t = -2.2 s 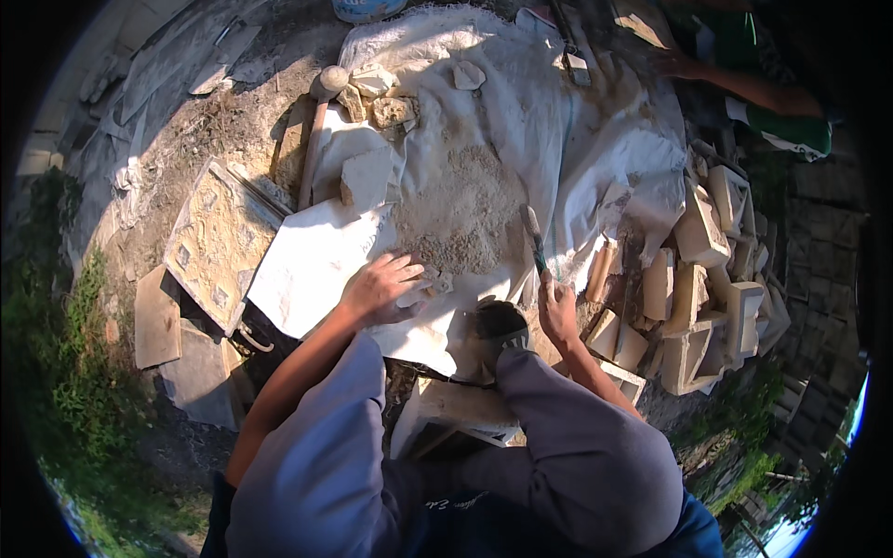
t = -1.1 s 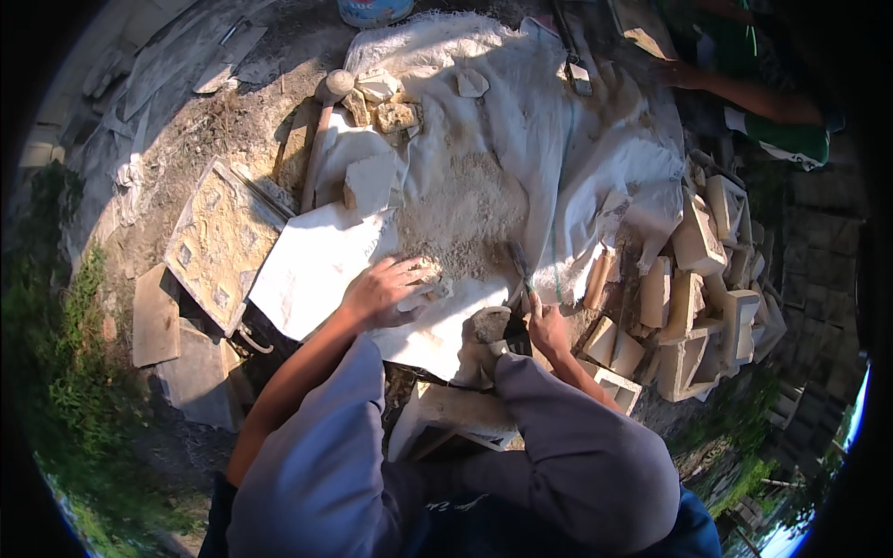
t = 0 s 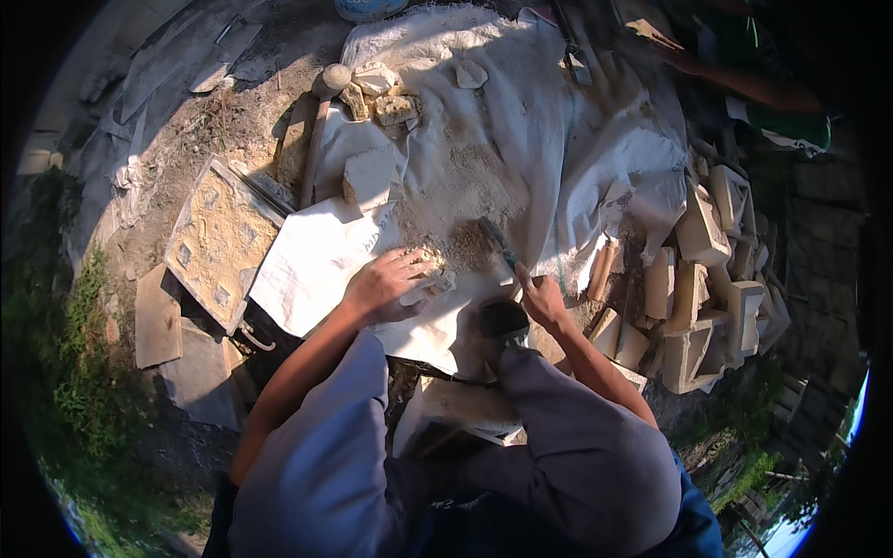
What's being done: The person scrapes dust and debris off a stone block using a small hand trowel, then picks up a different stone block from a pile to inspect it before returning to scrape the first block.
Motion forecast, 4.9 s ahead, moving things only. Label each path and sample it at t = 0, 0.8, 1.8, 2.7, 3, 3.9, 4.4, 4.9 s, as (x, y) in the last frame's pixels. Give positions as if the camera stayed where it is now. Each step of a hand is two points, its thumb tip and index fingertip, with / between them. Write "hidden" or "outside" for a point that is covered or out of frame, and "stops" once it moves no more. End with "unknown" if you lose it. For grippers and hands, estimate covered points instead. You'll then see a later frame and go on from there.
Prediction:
small hand trowel with green handle: (505, 252) (501, 281) (493, 279) (492, 272) (506, 269) (491, 262) stops
small crumbly pale stone chunk: (427, 275) (428, 277) (430, 280) (430, 277) (430, 276) (432, 275) (428, 266) (418, 258)
left hand: (419, 302)/(430, 272) (419, 300)/(425, 277) (422, 298)/(426, 276) (423, 299)/(425, 278) (419, 301)/(421, 279) (414, 286)/(435, 265) (416, 276)/(417, 254) (422, 253)/(424, 232)
right hand: (515, 268)/(528, 298) (515, 290)/(536, 318) (507, 292)/(531, 314) (504, 283)/(527, 305) (513, 286)/(531, 310) (506, 276)/(525, 300) (506, 278)/(519, 298) (508, 277)/(529, 300)

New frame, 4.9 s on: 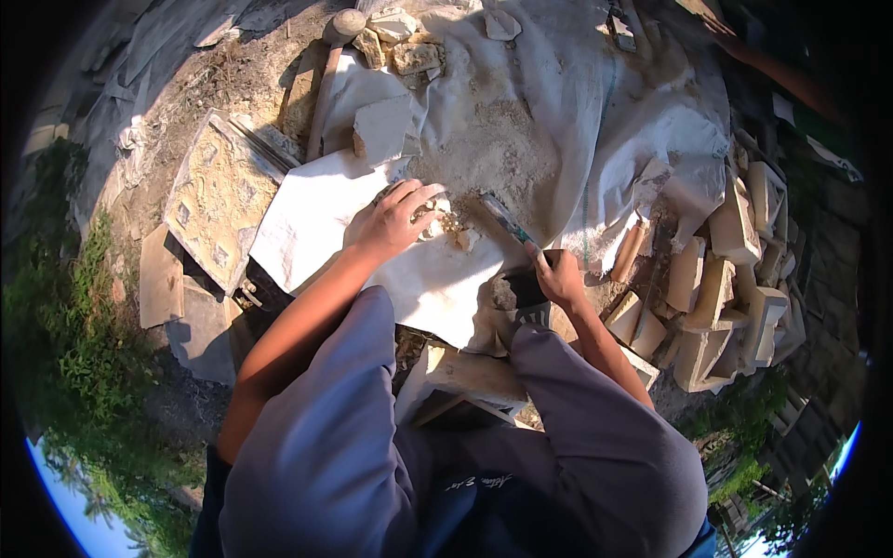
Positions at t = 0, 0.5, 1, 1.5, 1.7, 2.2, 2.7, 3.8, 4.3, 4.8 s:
small hand trowel with green handle: (513, 226) (514, 226) (531, 224) (509, 220) (528, 215) (525, 214) (522, 214) (532, 210) (521, 208) (541, 211)
small crumbly pale stone chunk: (434, 219) (464, 209) (463, 208) hidden hidden hidden hidden hidden hidden hidden
left hand: (439, 214)/(443, 190) (473, 221)/(476, 194) (460, 224)/(471, 193) (477, 257)/(473, 218) (487, 258)/(491, 209) stops
right hand: (530, 246)/(550, 272) (531, 248)/(543, 271) (548, 250)/(560, 275) (528, 237)/(541, 262) (535, 238)/(548, 268) (535, 235)/(546, 266) (540, 237)/(552, 265) (542, 230)/(548, 263) (542, 232)/(552, 262) (554, 238)/(558, 268)

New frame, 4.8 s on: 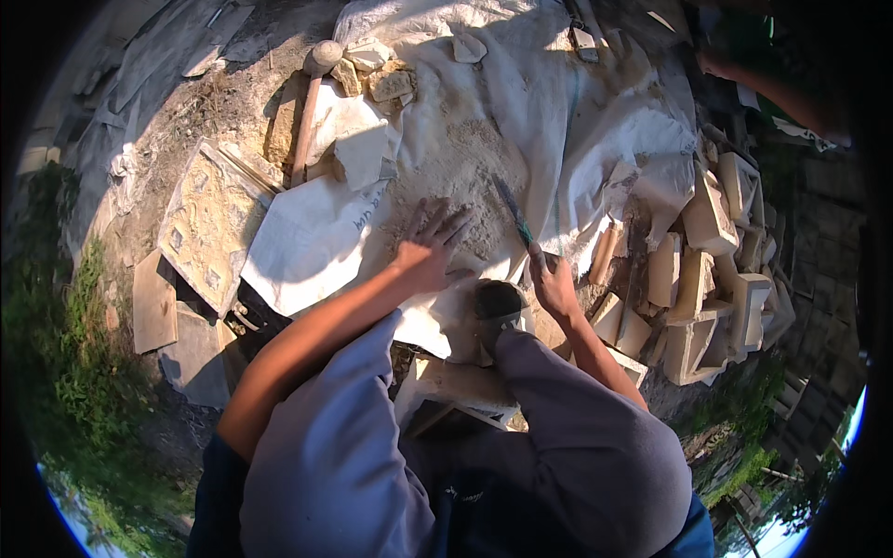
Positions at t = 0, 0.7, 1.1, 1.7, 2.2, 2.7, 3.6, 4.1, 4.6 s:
small hand trowel with green handle: (519, 223) (512, 221) (495, 236) (519, 226) (568, 173) (501, 217) (505, 239) (486, 241) (491, 225)
left hand: (473, 273)/(472, 219) (470, 276)/(470, 221) (444, 290)/(439, 237) (438, 282)/(439, 235) (432, 272)/(431, 230) (378, 233)/(401, 184) (460, 269)/(439, 228) (460, 293)/(446, 250) (462, 295)/(449, 252)
right hand: (533, 247)/(539, 277) (529, 244)/(543, 278) (514, 255)/(528, 280) (524, 249)/(537, 280) (605, 216)/(607, 212) (514, 269)/(515, 289) (504, 253)/(512, 260) (488, 258)/(489, 277) (488, 258)/(490, 276)

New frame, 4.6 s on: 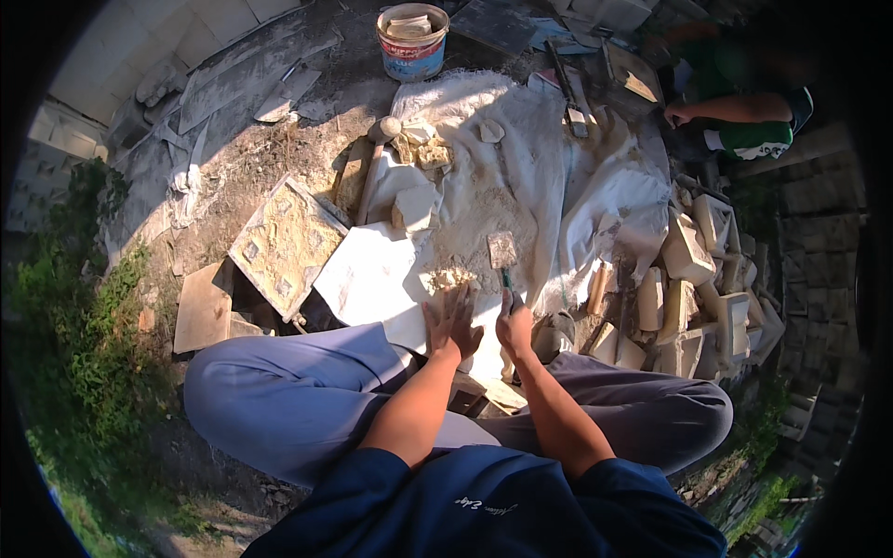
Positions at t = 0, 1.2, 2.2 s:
small hand trowel with green handle: (504, 268) (498, 276) (490, 282)
left hand: (481, 326)/(471, 290) (481, 319)/(464, 283) (466, 290)/(466, 289)
right hand: (502, 292)/(504, 310) (501, 301)/(502, 314) (492, 300)/(498, 329)

